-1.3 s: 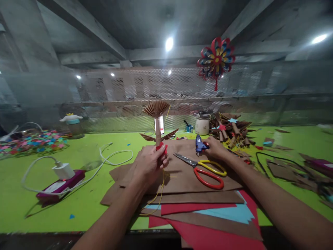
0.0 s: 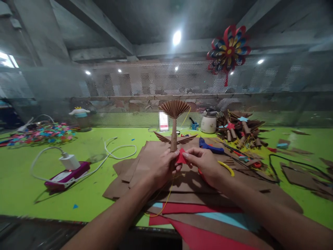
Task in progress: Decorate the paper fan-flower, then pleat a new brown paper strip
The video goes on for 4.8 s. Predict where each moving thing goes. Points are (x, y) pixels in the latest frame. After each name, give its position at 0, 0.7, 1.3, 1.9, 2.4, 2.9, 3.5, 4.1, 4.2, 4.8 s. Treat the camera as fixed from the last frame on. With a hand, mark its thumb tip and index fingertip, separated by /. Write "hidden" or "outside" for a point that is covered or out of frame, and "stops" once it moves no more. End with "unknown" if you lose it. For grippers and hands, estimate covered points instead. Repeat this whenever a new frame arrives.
brown paper fan-flower: (174, 128) (171, 126) (175, 129) (178, 129) (170, 128) (183, 130) (187, 131) stops
red paper star: (182, 157) (179, 155) (181, 155) (183, 157) (182, 154) (179, 150) (182, 146) stops
left hand: (180, 152)/(180, 154) (180, 150)/(177, 156) (184, 156)/(183, 158) (183, 155)/(182, 160) (177, 155)/(176, 156) (181, 161)/(179, 161) (184, 154)/(184, 160) (183, 154)/(181, 167) (183, 153)/(182, 167) (183, 151)/(180, 163)
right hand: (183, 154)/(184, 159) (189, 150)/(183, 156) (183, 157)/(182, 155) (185, 157)/(184, 156) (184, 156)/(182, 158) (184, 152)/(179, 154) (184, 148)/(185, 154) (187, 147)/(188, 154) stops

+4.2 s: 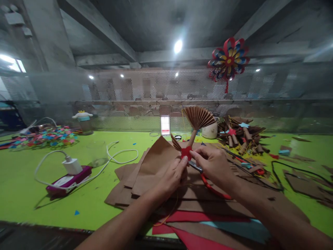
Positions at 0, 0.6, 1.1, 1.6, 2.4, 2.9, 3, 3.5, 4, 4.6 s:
brown paper fan-flower: (193, 138) (193, 138) (193, 138) (193, 138) (188, 138) (185, 137) (185, 136) (179, 134) (174, 133) (163, 130)
red paper star: (186, 153) (186, 152) (187, 152) (187, 151) (184, 149) (182, 148) (181, 148) (176, 146) (172, 144) (162, 141)
left hand: (188, 158)/(186, 172) (187, 156)/(184, 169) (190, 158)/(187, 168) (188, 158)/(185, 170) (183, 156)/(182, 168) (181, 154)/(180, 165) (181, 153)/(179, 165) (179, 151)/(177, 161) (173, 149)/(174, 159) (165, 146)/(167, 154)
right hand: (192, 152)/(192, 160) (192, 151)/(194, 161) (193, 150)/(195, 162) (193, 150)/(195, 162) (192, 157)/(187, 158) (189, 163)/(181, 156) (188, 165)/(180, 157) (187, 171)/(189, 178) (184, 173)/(191, 184) (181, 180)/(186, 189)

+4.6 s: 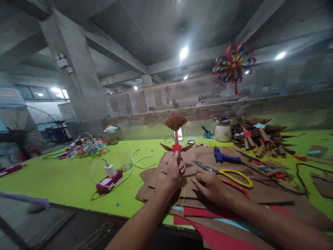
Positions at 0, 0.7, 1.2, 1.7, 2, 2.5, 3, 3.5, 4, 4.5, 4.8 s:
brown paper fan-flower: (176, 138) (168, 136) (171, 137) (175, 137) (188, 138) (189, 139) (184, 138) (172, 137) (179, 131) (188, 124) (182, 131)
red paper star: (176, 147) (170, 144) (173, 145) (178, 147) (188, 150) (188, 151) (185, 149) (174, 145) (182, 140) (191, 134) (185, 139)
left hand: (179, 151)/(181, 158) (180, 157)/(177, 156) (181, 156)/(179, 155) (181, 155)/(184, 155) (190, 159)/(193, 169) (188, 161)/(190, 167) (187, 159)/(188, 165) (178, 152)/(181, 155) unknown
right hand: (195, 180)/(200, 188) (194, 180)/(201, 189) (195, 182)/(203, 190) (195, 175)/(205, 184) (194, 153)/(204, 171) (188, 149)/(196, 168) (187, 156)/(191, 169) (197, 169)/(195, 176) (195, 176)/(190, 157) (196, 173)/(190, 175) (194, 172)/(192, 182)

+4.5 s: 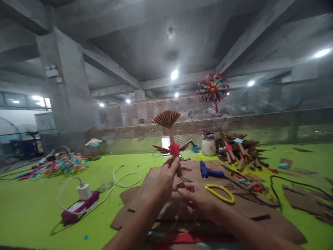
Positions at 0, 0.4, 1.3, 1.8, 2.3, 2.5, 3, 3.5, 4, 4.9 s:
brown paper fan-flower: (172, 139) (166, 147) (163, 152) (159, 153) (158, 152) (159, 152) (171, 153) (170, 153) (168, 152) (161, 151)
red paper star: (174, 149) (168, 155) (165, 158) (160, 155) (159, 154) (160, 154) (171, 156) (170, 156) (169, 154) (162, 152)
left hand: (180, 158)/(182, 160) (175, 162)/(179, 164) (174, 164)/(176, 165) (168, 161)/(172, 162) (167, 159)/(170, 159) (169, 160)/(172, 160) (179, 165)/(184, 166) (181, 164)/(182, 166) (178, 162)/(181, 166) (170, 158)/(174, 160)
right hand: (179, 190)/(174, 193) (177, 190)/(176, 202) (179, 189)/(178, 202) (175, 196)/(176, 212) (174, 203)/(175, 223) (178, 198)/(180, 205) (175, 190)/(177, 199) (174, 192)/(176, 199) (174, 198)/(171, 196) (171, 209)/(166, 225)

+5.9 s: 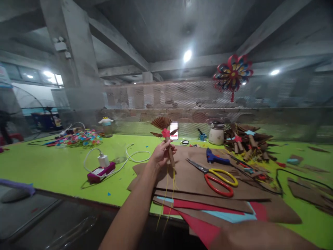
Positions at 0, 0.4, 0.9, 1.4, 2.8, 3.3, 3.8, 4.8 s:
brown paper fan-flower: (165, 133) (183, 129) (227, 120) (244, 129) (246, 132) stops
red paper star: (165, 133) (185, 130) (229, 119) (243, 125) (246, 128) stops
left hand: (171, 141)/(172, 142) (192, 142)/(192, 143) (204, 162)/(205, 161) (198, 169)/(200, 173) unknown

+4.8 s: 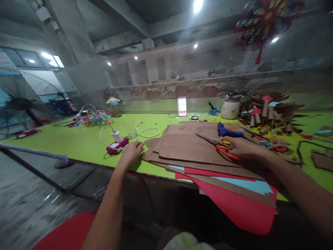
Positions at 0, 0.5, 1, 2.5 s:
brown paper strip: (229, 187) (229, 187) (226, 180) (216, 148)
left hand: (145, 144)/(146, 149) (175, 166)/(175, 154) (189, 171)/(187, 155) (186, 146)/(184, 148)
right hand: (229, 151)/(221, 142) (237, 147)/(228, 138) (267, 199)/(256, 195) (321, 79)/(317, 80)

